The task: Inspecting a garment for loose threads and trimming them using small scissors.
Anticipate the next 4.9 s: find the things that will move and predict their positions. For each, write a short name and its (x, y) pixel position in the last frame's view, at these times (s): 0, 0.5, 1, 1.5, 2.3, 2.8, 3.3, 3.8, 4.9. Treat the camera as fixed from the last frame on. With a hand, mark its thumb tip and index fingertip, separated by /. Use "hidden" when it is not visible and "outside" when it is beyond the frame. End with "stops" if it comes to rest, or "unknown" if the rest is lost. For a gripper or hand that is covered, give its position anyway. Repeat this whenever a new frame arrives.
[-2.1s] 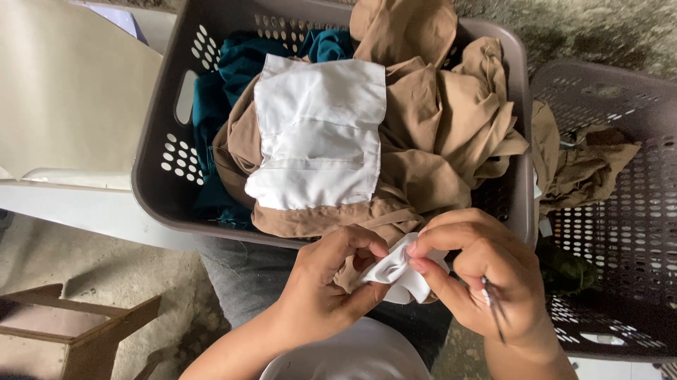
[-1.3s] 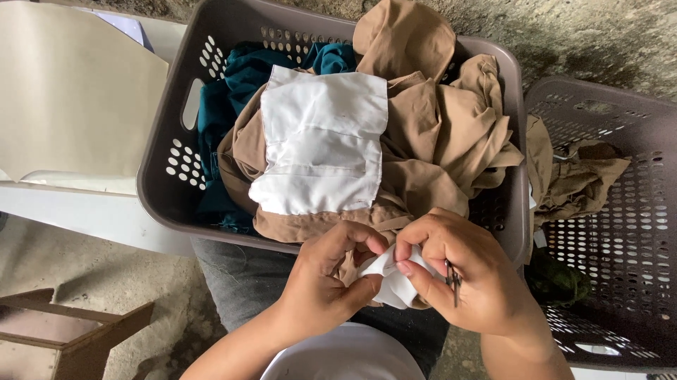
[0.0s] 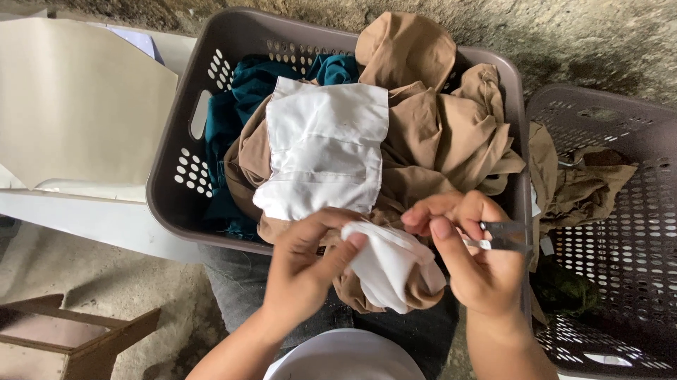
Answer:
tan garment with white pocket linings: (370, 190) (373, 185) (372, 186) (375, 184) (386, 179) (382, 181) (381, 182) (378, 184) (382, 191)
small black thread scissors: (497, 236) (454, 264) (436, 273) (453, 255) (409, 350) (458, 327) (425, 322) (406, 355) (456, 299)
left hand: (361, 241)/(364, 229) (312, 228)/(313, 217) (365, 245)/(370, 247) (358, 224)/(345, 201) (370, 254)/(378, 254) (364, 253)/(376, 267) (362, 252)/(373, 276) (383, 283)/(398, 278) (380, 278)/(373, 286)
right hand: (439, 221)/(467, 243) (390, 253)/(439, 264) (395, 275)/(422, 274) (408, 250)/(446, 269) (380, 280)/(391, 300) (408, 273)/(440, 303) (401, 277)/(430, 303) (422, 298)/(418, 327) (397, 290)/(442, 307)

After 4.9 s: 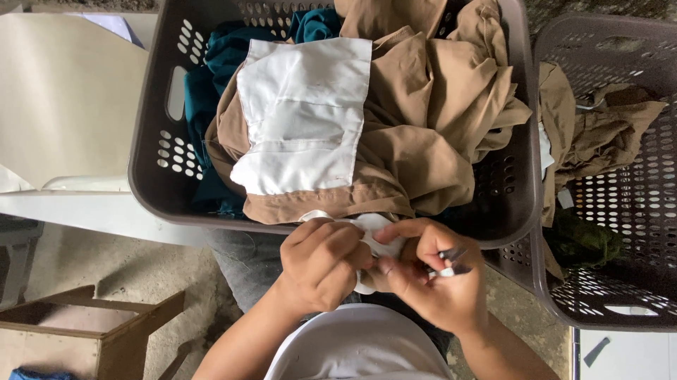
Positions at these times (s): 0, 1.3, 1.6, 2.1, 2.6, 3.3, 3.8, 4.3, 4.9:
tan garment with white pocket linings: (360, 153) (360, 136) (364, 114) (359, 95) (347, 95) (357, 91) (360, 88) (360, 92) (357, 83)
small black thread scissors: (449, 264) (448, 22) (465, 10) (459, 47) (417, 60) (467, 17) (460, 23) (468, 28) (442, 67)
left hand: (362, 248)/(357, 256) outside/(311, 4) (331, 22)/(312, 5) (389, 61)/(382, 58) (393, 95)/(375, 98) (386, 81)/(380, 82) (382, 86)/(363, 65) (378, 92)/(360, 73) (392, 102)/(356, 43)
right hand: (384, 259)/(434, 273) (377, 56)/(446, 44) (381, 36)/(443, 43) (381, 62)/(439, 74) (356, 80)/(362, 64) (423, 15)/(421, 25) (421, 13)/(414, 22) (428, 23)/(421, 30) (390, 66)/(406, 99)

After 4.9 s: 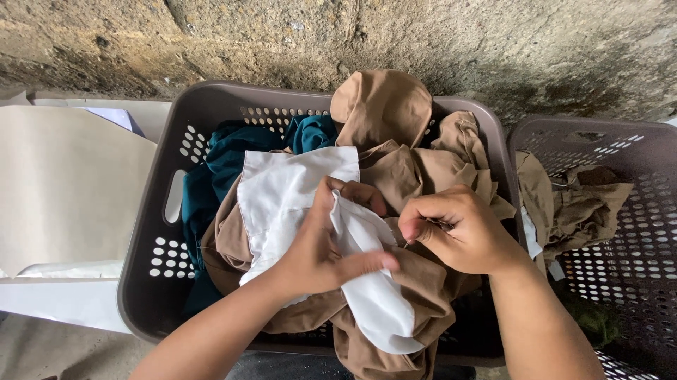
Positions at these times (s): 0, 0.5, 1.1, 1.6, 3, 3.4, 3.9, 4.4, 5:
small black thread scissors: (441, 223) (431, 218) (420, 213) (424, 203) (522, 156) (445, 200) (421, 220) (437, 202) (449, 187)
left hand: (397, 259)/(360, 204) (393, 256)/(348, 204) (413, 258)/(399, 248) (400, 255)/(374, 264) (401, 282)/(394, 245) (394, 220)/(388, 222) (367, 191)/(364, 192) (377, 225)/(379, 206) (381, 218)/(369, 191)
right hand: (392, 222)/(408, 244) (420, 170)/(411, 168) (371, 224)/(367, 205) (380, 203)/(375, 209) (489, 145)/(479, 144) (395, 207)/(397, 212) (381, 230)/(400, 227) (389, 211)/(395, 208) (410, 176)/(410, 175)

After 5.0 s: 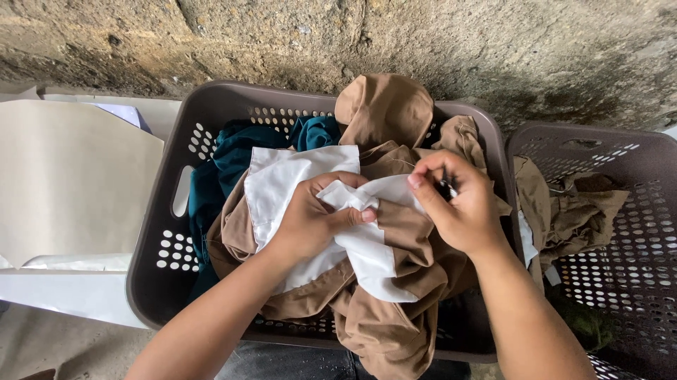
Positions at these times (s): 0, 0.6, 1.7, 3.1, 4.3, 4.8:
small black thread scissors: (446, 188) (419, 220) (379, 286) (422, 237) (427, 224) (434, 217)
left hand: (381, 215)/(371, 190) (350, 176)/(337, 178) (374, 218)/(368, 216) (363, 214)/(368, 208) (380, 236)/(364, 183) (377, 211)/(382, 176)
right hand: (410, 177)/(410, 176) (391, 216)/(397, 221) (373, 237)/(390, 256) (380, 229)/(376, 217) (384, 216)/(379, 213) (394, 210)/(390, 208)

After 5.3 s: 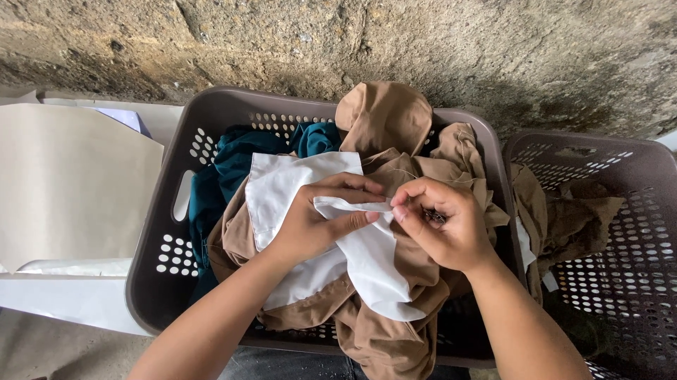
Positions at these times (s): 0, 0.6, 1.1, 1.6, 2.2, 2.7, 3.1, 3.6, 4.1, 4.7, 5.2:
tan garment with white pocket linings: (366, 239) (367, 236) (366, 237) (367, 238) (367, 236) (368, 234) (371, 235) (368, 235) (357, 229) stops
small black thread scissors: (434, 215) (430, 210) (440, 204) (434, 205) (433, 206) (435, 205) (427, 211) (424, 209) (402, 210) (380, 210) (381, 212)
left hand: (382, 219)/(383, 197) (390, 225)/(388, 201) (391, 218)/(385, 208) (364, 200)/(368, 207) (382, 221)/(377, 214) (378, 215)/(374, 204) (383, 223)/(383, 203) (385, 222)/(382, 221) (380, 215)/(378, 207) (378, 219)/(375, 212) (377, 220)/(377, 213)
right hand: (396, 208)/(391, 206) (390, 206)/(388, 202) (393, 216)/(393, 191) (391, 209)/(393, 213) (393, 201)/(389, 205) (389, 214)/(391, 211) (386, 215)/(389, 217) (380, 213)/(380, 202) (400, 190)/(390, 188) (382, 218)/(379, 205) (382, 219)/(382, 208)

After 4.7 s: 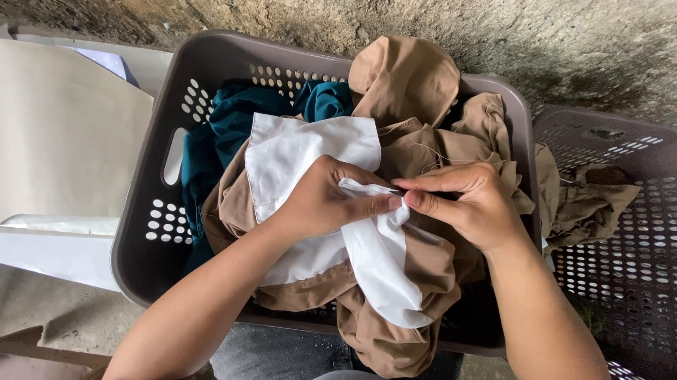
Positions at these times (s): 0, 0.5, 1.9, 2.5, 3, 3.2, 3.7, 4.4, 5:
small black thread scissors: (402, 192) (403, 194) (417, 194) (417, 195) (399, 194) (400, 194) (400, 194) (420, 194) (434, 177)
left hand: (403, 204)/(401, 195) (403, 205)/(402, 197) (404, 209)/(400, 203) (404, 207)/(399, 205) (405, 209)/(401, 206) (406, 209)/(401, 208) (408, 207)/(399, 209) (412, 209)/(390, 220) (398, 194)/(400, 181)
right hand: (404, 201)/(402, 186) (404, 202)/(404, 189) (399, 201)/(400, 193) (397, 201)/(398, 193) (393, 201)/(394, 195) (394, 200)/(395, 194) (392, 198)/(393, 192) (388, 201)/(389, 194) (419, 192)/(407, 157)

